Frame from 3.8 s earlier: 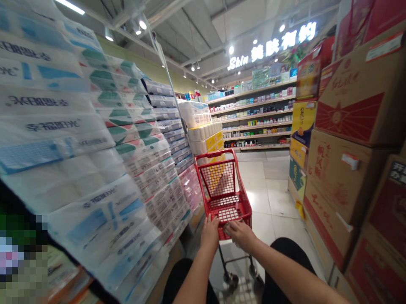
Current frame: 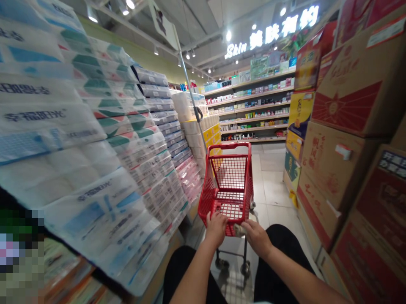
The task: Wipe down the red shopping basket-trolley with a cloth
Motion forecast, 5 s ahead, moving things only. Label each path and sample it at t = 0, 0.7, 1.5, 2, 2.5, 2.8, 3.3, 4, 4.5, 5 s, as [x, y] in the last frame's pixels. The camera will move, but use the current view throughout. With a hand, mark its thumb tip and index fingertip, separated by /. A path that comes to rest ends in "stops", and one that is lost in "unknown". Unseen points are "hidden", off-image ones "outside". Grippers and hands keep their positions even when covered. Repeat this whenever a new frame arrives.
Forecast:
small beige cloth: [239, 229] [241, 231] [247, 216] [246, 216] [245, 216] [245, 212] [245, 211] [238, 212] [240, 209] [238, 208]
left hand: [225, 219]/[228, 221] [226, 218]/[228, 221] [225, 218]/[226, 222] [224, 218]/[226, 221] [232, 216]/[231, 219] [240, 222]/[239, 227] [239, 223]/[237, 230] [232, 222]/[227, 233] [230, 221]/[225, 234] [231, 222]/[231, 214]
right hand: [245, 228]/[240, 225] [247, 230]/[243, 228] [249, 215]/[244, 208] [248, 213]/[243, 208] [247, 214]/[243, 208] [247, 211]/[245, 205] [247, 209]/[243, 205] [241, 210]/[238, 204] [244, 208]/[240, 200] [243, 206]/[239, 198]

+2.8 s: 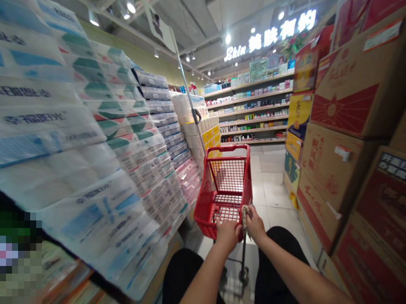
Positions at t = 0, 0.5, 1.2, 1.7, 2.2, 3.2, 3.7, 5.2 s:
small beige cloth: [246, 215] [245, 213] [238, 214] [240, 211] [238, 210] [242, 200] [246, 195] [242, 211]
left hand: [240, 224]/[239, 229] [239, 225]/[238, 233] [232, 225]/[227, 235] [230, 224]/[225, 236] [231, 224]/[231, 217] [232, 228]/[232, 221] [232, 228]/[233, 223] [229, 229]/[229, 219]
right hand: [247, 213]/[245, 207] [247, 211]/[243, 207] [241, 212]/[238, 206] [244, 210]/[240, 202] [243, 208]/[239, 200] [245, 200]/[242, 194] [248, 194]/[246, 187] [245, 208]/[241, 203]

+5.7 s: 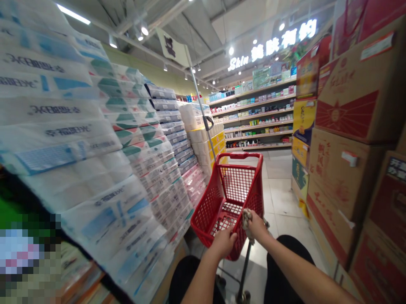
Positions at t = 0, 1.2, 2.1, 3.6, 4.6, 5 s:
small beige cloth: [247, 220] [245, 228] [242, 234] [244, 229] [247, 212] [243, 210]
left hand: [236, 235]/[236, 227] [236, 234]/[236, 227] [236, 234]/[236, 226] [236, 233]/[236, 226] [234, 243]/[235, 217] [236, 242]/[236, 217]
right hand: [250, 219]/[245, 212] [248, 227]/[244, 222] [244, 234]/[241, 229] [247, 227]/[244, 223] [250, 213]/[247, 209] [247, 211]/[243, 206]

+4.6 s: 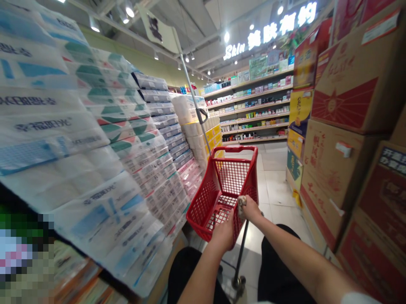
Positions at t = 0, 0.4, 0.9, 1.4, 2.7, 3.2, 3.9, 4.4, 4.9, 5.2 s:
red shopping trolley: [225, 193] [225, 194] [226, 196] [226, 200] [230, 218] [223, 210] [218, 214] [216, 207] [221, 208] [222, 207]
small beige cloth: [242, 204] [239, 202] [239, 201] [243, 199] [245, 190] [237, 181] [224, 176] [215, 167] stops
left hand: [229, 234]/[230, 209] [231, 233]/[231, 210] [238, 234]/[235, 211] [236, 226]/[235, 214] [213, 223]/[214, 215] [203, 203]/[204, 193] [203, 193]/[202, 185] [200, 187]/[196, 177] [204, 186]/[201, 175] [204, 183]/[201, 173]
right hand: [246, 205]/[242, 201] [242, 203]/[239, 199] [241, 203]/[237, 197] [244, 203]/[241, 199] [251, 192]/[246, 191] [241, 182]/[237, 183] [227, 178]/[222, 172] [218, 168]/[215, 165] stops

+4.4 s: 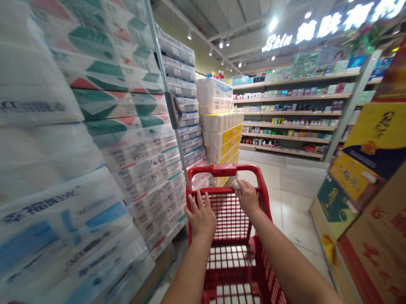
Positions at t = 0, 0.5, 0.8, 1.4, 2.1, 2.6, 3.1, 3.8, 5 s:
red shopping trolley: [227, 253] [234, 255] [236, 254] [233, 252] stops
small beige cloth: [235, 185] [238, 187] [237, 184] [236, 185] [240, 183] [235, 185] [235, 184] [227, 186] [230, 186]
left hand: [209, 210]/[206, 193] [215, 208]/[214, 190] stops
right hand: [239, 187]/[235, 180] [239, 191]/[235, 183] [239, 189]/[234, 184] [241, 193]/[234, 184] [244, 191]/[240, 182] [241, 192]/[237, 182] [239, 193]/[233, 185] [233, 198]/[225, 187] [234, 196]/[225, 186]

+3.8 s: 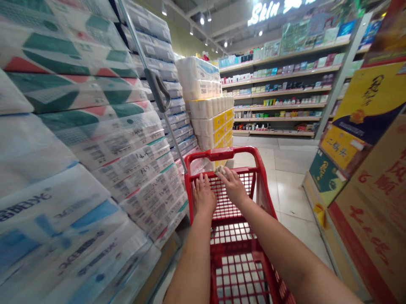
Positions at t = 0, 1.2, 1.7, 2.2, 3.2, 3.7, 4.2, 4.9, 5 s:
red shopping trolley: [231, 232] [231, 232] [231, 232] [231, 232] [238, 259] [246, 286] [235, 250] [229, 219] [229, 217]
small beige cloth: [221, 171] [223, 171] [222, 172] [221, 171] [233, 231] [236, 236] [236, 137] [226, 132] [224, 137]
right hand: [228, 182]/[219, 173] [228, 180]/[219, 171] [227, 179]/[219, 173] [227, 179]/[219, 173] [237, 246]/[228, 239] [258, 287]/[226, 266] [235, 154]/[224, 143] [227, 147]/[217, 135] [226, 152]/[215, 140]

